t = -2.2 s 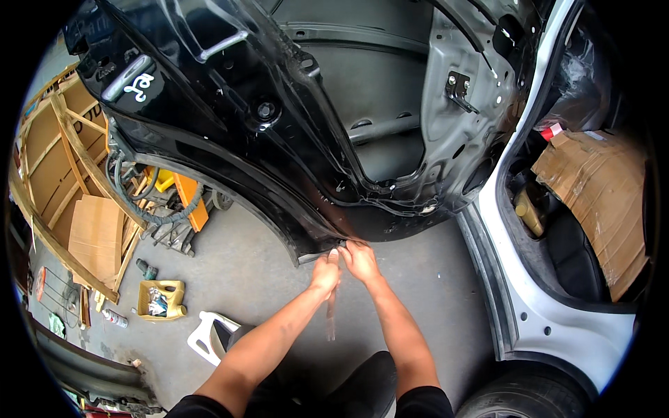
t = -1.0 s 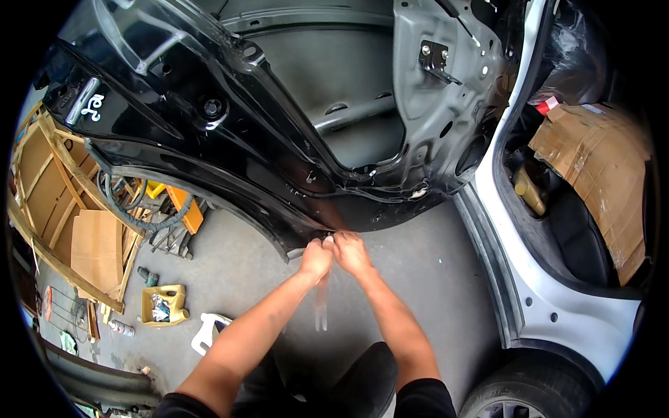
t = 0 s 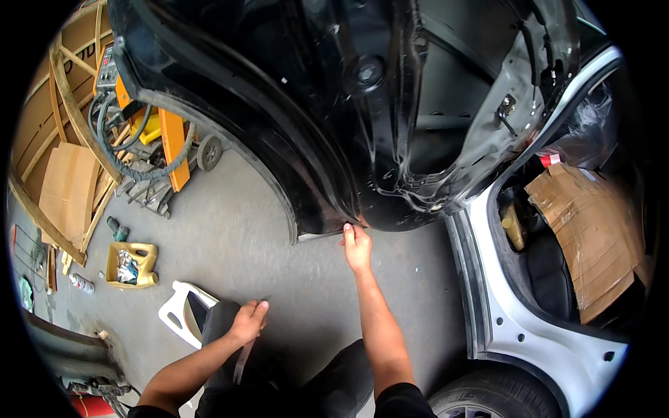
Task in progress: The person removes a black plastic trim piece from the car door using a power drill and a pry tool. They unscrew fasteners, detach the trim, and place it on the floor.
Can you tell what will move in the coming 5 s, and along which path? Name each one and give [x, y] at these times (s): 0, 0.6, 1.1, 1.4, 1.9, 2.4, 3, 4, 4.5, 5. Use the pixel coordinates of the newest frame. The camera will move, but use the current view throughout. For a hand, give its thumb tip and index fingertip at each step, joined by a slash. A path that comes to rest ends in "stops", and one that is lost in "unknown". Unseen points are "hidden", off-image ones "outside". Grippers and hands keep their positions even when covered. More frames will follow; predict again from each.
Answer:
metal pry tool: [249, 343] [236, 348] [298, 292] [311, 282] [327, 279] [318, 271] [320, 276] [315, 277] [320, 275] [323, 280]
black car door: [382, 94] [395, 95] [391, 89] [386, 100] [392, 106] [375, 140] [378, 150] [353, 111] stops
left hand: [265, 303]/[264, 314] [249, 311]/[248, 323] [326, 257]/[323, 267] [335, 250]/[333, 253] [342, 254]/[337, 251] [334, 235]/[333, 257] [342, 230]/[338, 251] [348, 233]/[332, 247] [347, 236]/[331, 248] [346, 227]/[338, 249]
right hand: [348, 225]/[344, 234] [353, 226]/[348, 234] [356, 227]/[353, 240] [352, 233]/[360, 237] [349, 235]/[356, 235] [345, 237]/[351, 239] [340, 234]/[348, 237] stops

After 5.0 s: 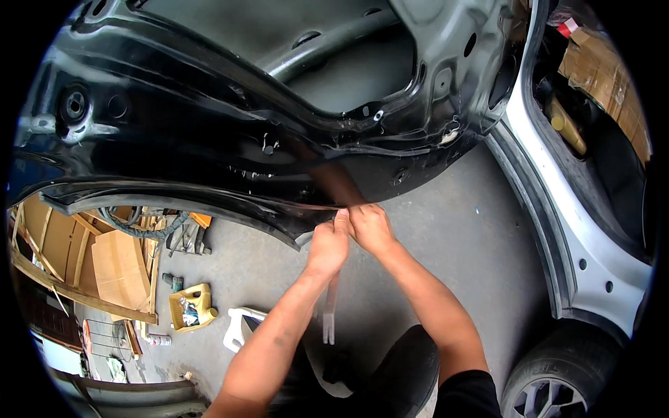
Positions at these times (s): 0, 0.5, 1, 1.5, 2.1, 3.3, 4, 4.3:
metal pry tool: [334, 280] [333, 278] [338, 276] [342, 274] [319, 299] [319, 291] [331, 289] [337, 289]
black car door: [235, 84] [235, 84] [239, 70] [242, 52] [268, 33] [272, 118] [281, 113] [281, 113]
left hand: [341, 208]/[345, 236] [336, 211]/[340, 241] [339, 209]/[345, 239] [348, 214]/[352, 233] [328, 241]/[336, 268] [337, 213]/[343, 242] [336, 223]/[341, 255] [340, 222]/[346, 254]
right hand: [344, 217]/[351, 215] [341, 219]/[353, 215] [347, 214]/[359, 211] [351, 215]/[358, 207] [349, 213]/[362, 207] [342, 221]/[339, 201] stops

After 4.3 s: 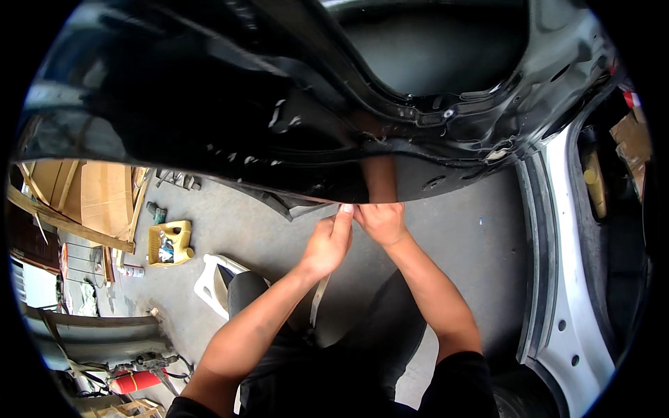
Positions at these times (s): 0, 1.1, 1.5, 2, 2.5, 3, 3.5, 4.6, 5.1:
metal pry tool: [325, 276] [303, 276] [312, 276] [305, 273] [287, 266] [301, 271] [328, 278] [292, 254] [326, 274]
left hand: [348, 204]/[344, 239] [327, 201]/[325, 243] [341, 196]/[332, 239] [341, 193]/[333, 228] [334, 202]/[322, 236] [336, 201]/[324, 240] [342, 198]/[339, 236] [335, 196]/[318, 229] [337, 201]/[344, 223]

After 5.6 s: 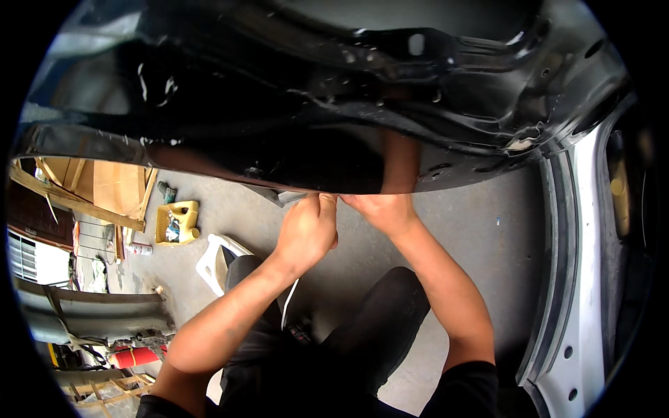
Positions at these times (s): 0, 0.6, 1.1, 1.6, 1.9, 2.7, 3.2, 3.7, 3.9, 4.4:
metal pry tool: [301, 268] [298, 260] [314, 265] [308, 263] [295, 261] [292, 259] [282, 244] [303, 251] [300, 251] [302, 240]
small black rubber bumper: hidden hidden hidden hidden hidden hidden hidden [365, 181] [360, 182] [399, 226]
left hand: [329, 184]/[329, 214] [326, 184]/[326, 211] [330, 187]/[335, 213] [331, 185]/[332, 212] [336, 185]/[332, 196] [331, 185]/[334, 191] [337, 181]/[336, 195] [339, 178]/[337, 207] [340, 177]/[340, 209] [356, 220]/[346, 232]
right hand: [338, 186]/[350, 143] [343, 186]/[348, 161] [346, 183]/[353, 149] [342, 186]/[356, 145] [346, 180]/[354, 149] [345, 182]/[347, 155] [354, 189]/[350, 162] [357, 188]/[363, 168] [352, 187]/[357, 173] [382, 233]/[397, 221]

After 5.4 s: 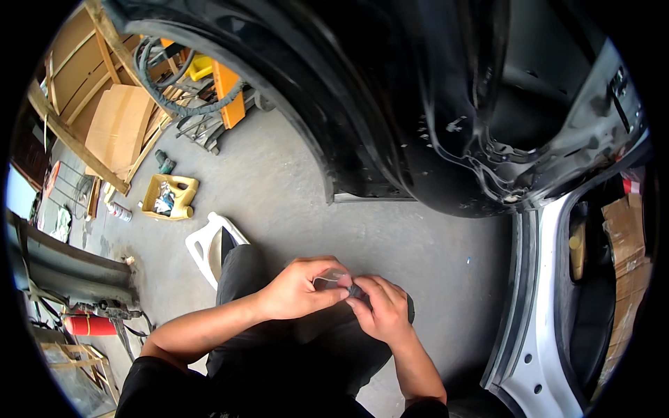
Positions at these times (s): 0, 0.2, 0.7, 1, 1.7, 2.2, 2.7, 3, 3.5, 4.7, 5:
metal pry tool: [298, 288] [265, 291] [176, 284] [151, 288] [214, 274] [315, 283] [318, 290] [315, 276] [313, 281] hidden hidden
black car door: [460, 63] [460, 63] [460, 63] [460, 63] [460, 63] [460, 63] [460, 63] outside outside hidden hidden
small black rubber bumper: [356, 292] [322, 297] [273, 247] [242, 257] hidden hidden hidden hidden hidden hidden hidden
left hand: [344, 294]/[348, 284] [310, 297]/[315, 291] [183, 257]/[185, 252] [152, 264]/[155, 260] [191, 226]/[213, 240] [286, 237]/[285, 223] [128, 66]/[125, 58] outside outside unknown
right hand: [346, 295]/[359, 283] [316, 300]/[326, 288] [270, 254]/[273, 244] [240, 260]/[242, 253] [223, 294]/[226, 300] [309, 295]/[305, 303] [313, 297]/[313, 307] [313, 302]/[313, 309] [311, 302]/[311, 310] unknown

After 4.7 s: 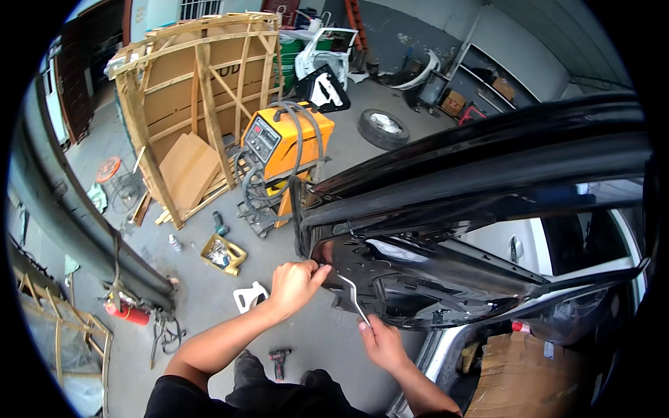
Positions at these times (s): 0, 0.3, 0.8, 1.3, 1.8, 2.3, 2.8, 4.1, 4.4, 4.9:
metal pry tool: [366, 320] [359, 314] [361, 311] [369, 313] [361, 306] [351, 301] [356, 313] [341, 316] [339, 315] [358, 340]
black car door: [450, 251] [445, 252] [446, 260] [450, 271] [445, 276] [440, 277] [437, 287] [413, 253] [407, 254] [407, 254]
left hand: [329, 272]/[313, 277] [326, 270]/[311, 276] [326, 274]/[310, 278] [329, 276]/[313, 281] [330, 278]/[315, 283] [333, 280]/[320, 285] [334, 285]/[331, 289] [330, 269]/[335, 281] [328, 269]/[336, 284] [328, 266]/[337, 275]
right hand: [362, 326]/[364, 323] [358, 315]/[363, 322] [357, 313]/[363, 323] [364, 313]/[376, 321] [356, 308]/[369, 312] [359, 319]/[364, 315] [368, 321]/[372, 313] [334, 307]/[339, 315] [332, 312]/[339, 314] [353, 343]/[352, 343]

